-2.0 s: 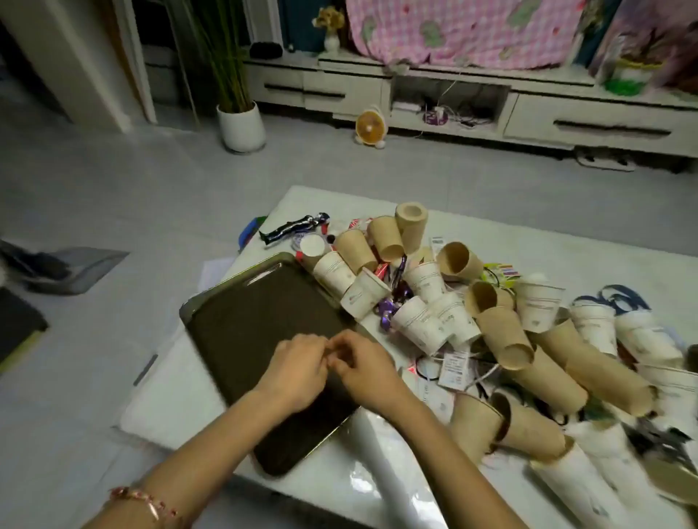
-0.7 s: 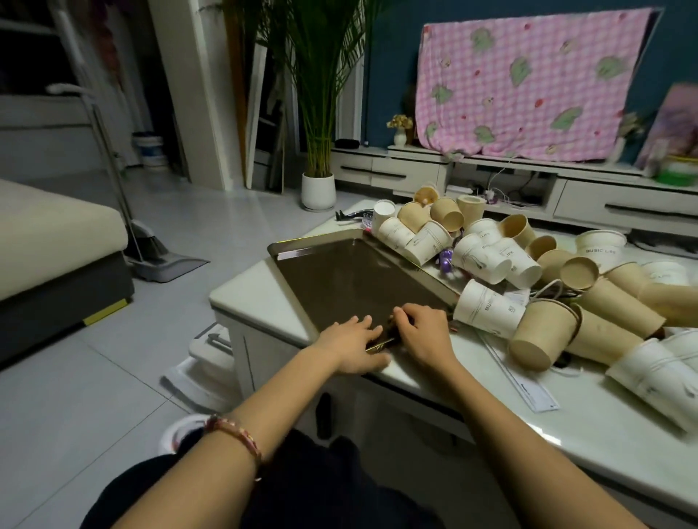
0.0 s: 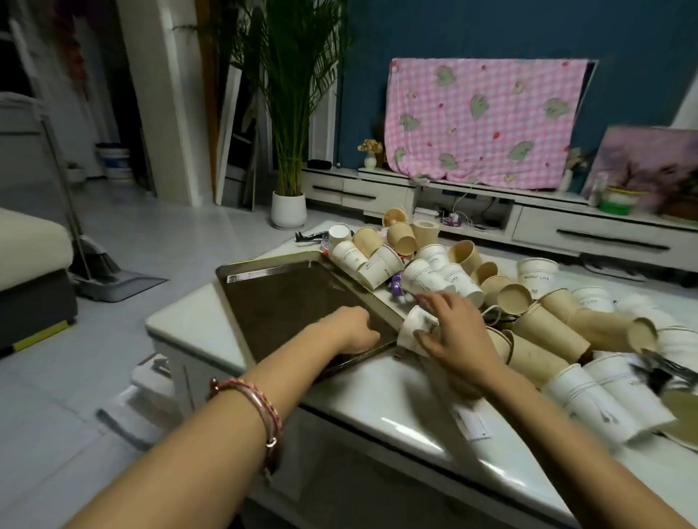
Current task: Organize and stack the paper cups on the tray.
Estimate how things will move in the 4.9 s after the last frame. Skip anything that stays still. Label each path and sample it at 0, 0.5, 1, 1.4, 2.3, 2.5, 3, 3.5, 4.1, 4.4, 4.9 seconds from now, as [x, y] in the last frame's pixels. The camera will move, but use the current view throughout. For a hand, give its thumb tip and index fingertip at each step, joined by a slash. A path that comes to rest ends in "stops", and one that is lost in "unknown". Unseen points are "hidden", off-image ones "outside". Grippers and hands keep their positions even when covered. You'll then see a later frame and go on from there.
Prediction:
dark gold-rimmed tray: [305, 311] [313, 325] [313, 325] [321, 329] [351, 352] [351, 341] stops
white paper cup: [423, 332] [428, 336] [429, 340] [305, 275] [240, 274] [242, 272] [241, 275] [250, 279] stops
white paper cup: [381, 266] [381, 266] [381, 266] [380, 267] [379, 267] [381, 269] [246, 264] [262, 269] [262, 270] [264, 270] hidden
white paper cup: [349, 257] [349, 257] [349, 257] [349, 257] [349, 257] [349, 257] [349, 257] [345, 254] [363, 268] [369, 269] [253, 265]
left hand: [376, 333]/[363, 325] [316, 295]/[317, 303] [313, 307]/[314, 305] [246, 312]/[238, 288] [263, 308]/[225, 287] [273, 288]/[212, 272] [260, 277]/[244, 272] [267, 282]/[233, 270] [267, 285]/[233, 272] [269, 284]/[234, 270] [265, 283]/[244, 270]
right hand: [415, 332]/[415, 292] [386, 298]/[376, 277] [412, 340]/[412, 318] [298, 262]/[305, 250] [374, 257]/[392, 243] [378, 253]/[379, 254] [236, 254]/[239, 255] [328, 258]/[331, 236] [349, 259]/[337, 240] [338, 254]/[343, 248] [246, 263]/[245, 263]

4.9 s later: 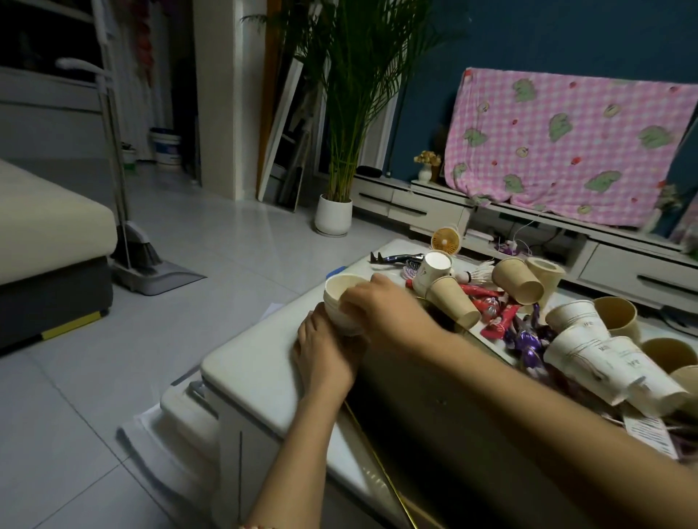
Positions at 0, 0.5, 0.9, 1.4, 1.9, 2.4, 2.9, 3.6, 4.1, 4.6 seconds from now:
brown paper cup: [453, 301] [447, 296] [461, 280] [400, 320] [392, 311] [395, 317] stops
white paper cup: [432, 272] [432, 272] [432, 272] [432, 272] [432, 272] [431, 274] [415, 235] [367, 267] [351, 277] [355, 294]
right hand: [349, 303]/[343, 302] [449, 302]/[466, 281] [454, 296]/[476, 292] [394, 338]/[412, 323] [376, 345]/[386, 318] [417, 276]/[453, 246] [418, 243]/[437, 227] [356, 265]/[350, 237] [351, 276]/[363, 268] [569, 326]/[566, 305]

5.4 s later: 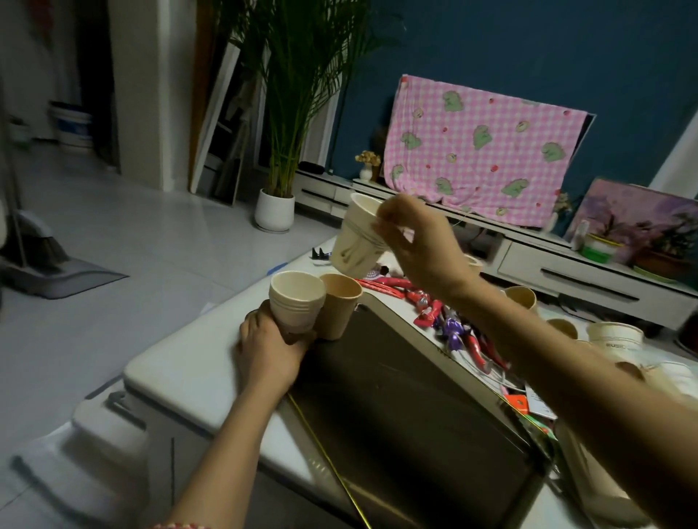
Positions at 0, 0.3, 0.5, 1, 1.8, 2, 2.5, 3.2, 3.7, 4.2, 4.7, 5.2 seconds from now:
white paper cup: [361, 236] [292, 290] [297, 288] [296, 289] [297, 286] hidden hidden hidden hidden hidden hidden hidden
white paper cup: [490, 307] [490, 307] [490, 307] [496, 316] [318, 231] [297, 263] [297, 284] [298, 285] hidden hidden hidden hidden
white paper cup: [537, 350] [537, 350] [537, 350] [537, 350] [537, 350] [537, 350] [537, 350] [479, 290] [311, 246] [298, 281] [310, 281] [310, 281]
brown paper cup: [600, 469] [600, 469] [600, 469] [600, 469] [600, 469] [600, 469] [600, 469] [600, 469] [600, 469] [600, 469] [600, 469] [583, 433]
left hand: [312, 329]/[271, 304] [310, 328]/[281, 303] [309, 327]/[269, 300] [311, 328]/[269, 304] [315, 329]/[277, 303] [310, 328]/[278, 305] [309, 327]/[268, 302] [312, 330]/[271, 304] [314, 328]/[283, 303] [319, 328]/[243, 285] [474, 357]/[475, 336] [464, 376]/[470, 367]
right hand: [378, 221]/[377, 217] [293, 290]/[290, 295] [334, 272]/[327, 260] [479, 302]/[479, 273] [325, 231]/[314, 197] [312, 249]/[295, 221] [405, 280]/[392, 261] [474, 264]/[472, 267] [311, 229]/[311, 233] [320, 274]/[312, 254] [572, 384]/[563, 365] [574, 393]/[575, 397]

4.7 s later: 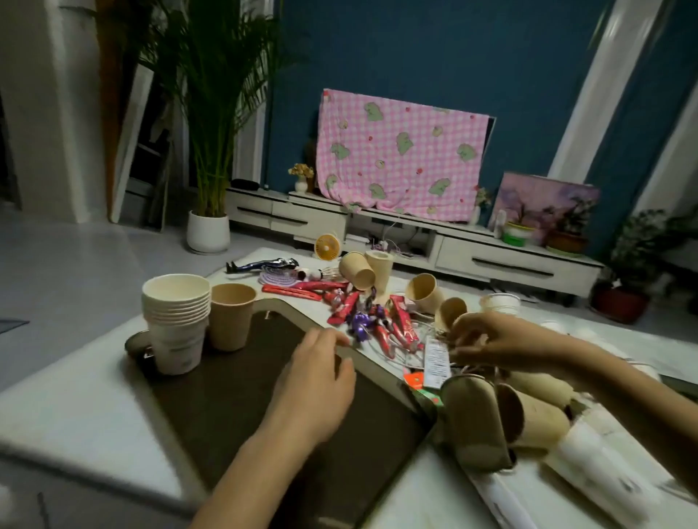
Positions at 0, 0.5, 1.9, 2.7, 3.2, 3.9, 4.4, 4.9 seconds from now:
dark gold-rimmed tray: [284, 414] [284, 414] [284, 414] [284, 414] [284, 414] [299, 447] outside outside
brown paper cup: [477, 421] [457, 394] [235, 289] [235, 289] hidden hidden hidden hidden
brown paper cup: [532, 419] [532, 419] [532, 419] [320, 274] [219, 279] [317, 330] stops
white paper cup: [600, 471] [600, 471] [600, 471] [600, 471] [600, 471] [600, 471] [600, 471] [633, 494]
left hand: [349, 341]/[352, 322] [351, 361]/[358, 353] [366, 362]/[372, 344] [319, 384]/[314, 365] [313, 387]/[307, 368] [324, 420]/[321, 387] [413, 480]/[407, 428] [436, 483]/[415, 428]
right hand: [442, 352]/[438, 336] [443, 359]/[447, 362] [492, 375]/[476, 366] [339, 269]/[335, 264] [239, 275]/[242, 267] [384, 385]/[378, 380] [466, 462]/[462, 448] [572, 450]/[576, 455]

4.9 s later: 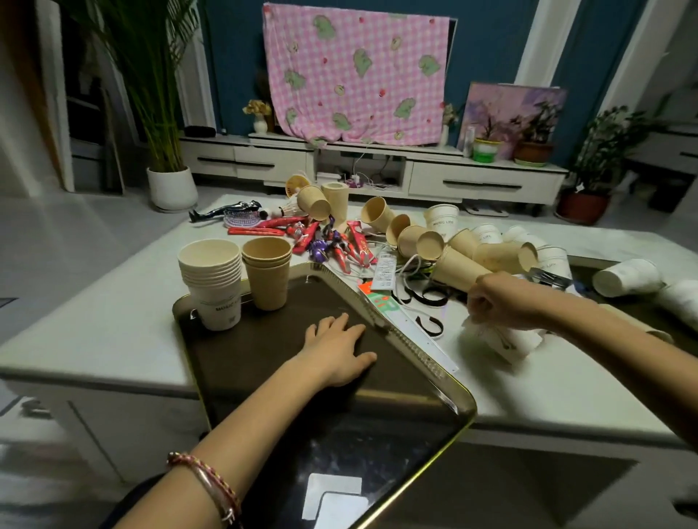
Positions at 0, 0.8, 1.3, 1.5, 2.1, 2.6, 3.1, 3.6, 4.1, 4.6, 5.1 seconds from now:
dark gold-rimmed tray: [322, 398] [324, 379] stops
white paper cup: [217, 308] [215, 302] [217, 299] [213, 289] [213, 289] [205, 294] [201, 300] [199, 293] [199, 293] [199, 293] [192, 302]
white paper cup: [508, 333] [202, 208] [205, 238] [206, 249] [206, 249] hidden hidden hidden hidden hidden hidden
white paper cup: [509, 301] [509, 301] [509, 301] [509, 301] [502, 298] [213, 189] [206, 250] [193, 245] stops
brown paper cup: [460, 270] [460, 270] [460, 270] [460, 270] [460, 270] [460, 270] [460, 270] [461, 279] [446, 272] [297, 206] [245, 247]
left hand: [374, 352]/[362, 320] [169, 216]/[166, 202] [212, 224]/[204, 204] [322, 226]/[325, 214] [266, 215]/[279, 205] [162, 204]/[178, 198] [191, 227]/[193, 213] [246, 210]/[256, 202] [269, 226]/[283, 220] [242, 238]/[232, 221] [225, 241]/[227, 222]
right hand: [472, 313]/[475, 316] [209, 198]/[212, 201] [292, 260]/[288, 240] [455, 277]/[456, 255] [493, 309]/[502, 279] [199, 191]/[240, 172] [195, 256]/[203, 222] [448, 251]/[449, 238] [440, 281]/[446, 261] [301, 212]/[315, 212] [247, 284]/[260, 247]

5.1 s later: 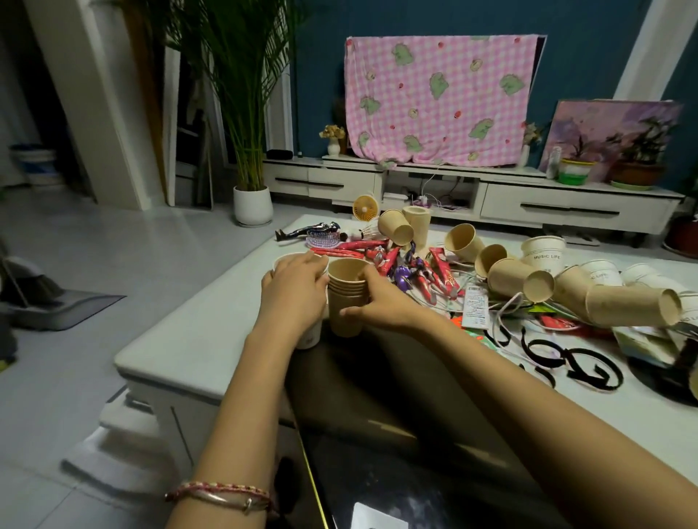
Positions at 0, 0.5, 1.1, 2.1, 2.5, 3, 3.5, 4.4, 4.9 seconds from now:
dark gold-rimmed tray: [420, 431] [420, 431] [420, 431] [420, 431] [427, 418] [454, 429] [441, 427] stops
white paper cup: [309, 335] [326, 326] [339, 319] stops
brown paper cup: [519, 280] [519, 280] [515, 277] [350, 262] [336, 268] [409, 267] [404, 265] hidden hidden
brown paper cup: [631, 307] [631, 307] [631, 307] [631, 307] [631, 307] [631, 307] [621, 306] [413, 253] [400, 261]
left hand: [324, 268]/[325, 248] [339, 258]/[328, 231] [390, 274]/[390, 250] [360, 265]/[360, 272] [381, 275]/[377, 254] [444, 291]/[445, 255] [433, 292]/[432, 259] [393, 247]/[397, 225] [437, 282]/[437, 249]
right hand: [339, 311]/[352, 273] [398, 279]/[404, 238] [517, 281]/[542, 268] [451, 317]/[451, 298] [458, 340]/[454, 333] [508, 330]/[508, 323] [619, 295]/[618, 275] [400, 262]/[420, 223] [554, 299]/[580, 252]

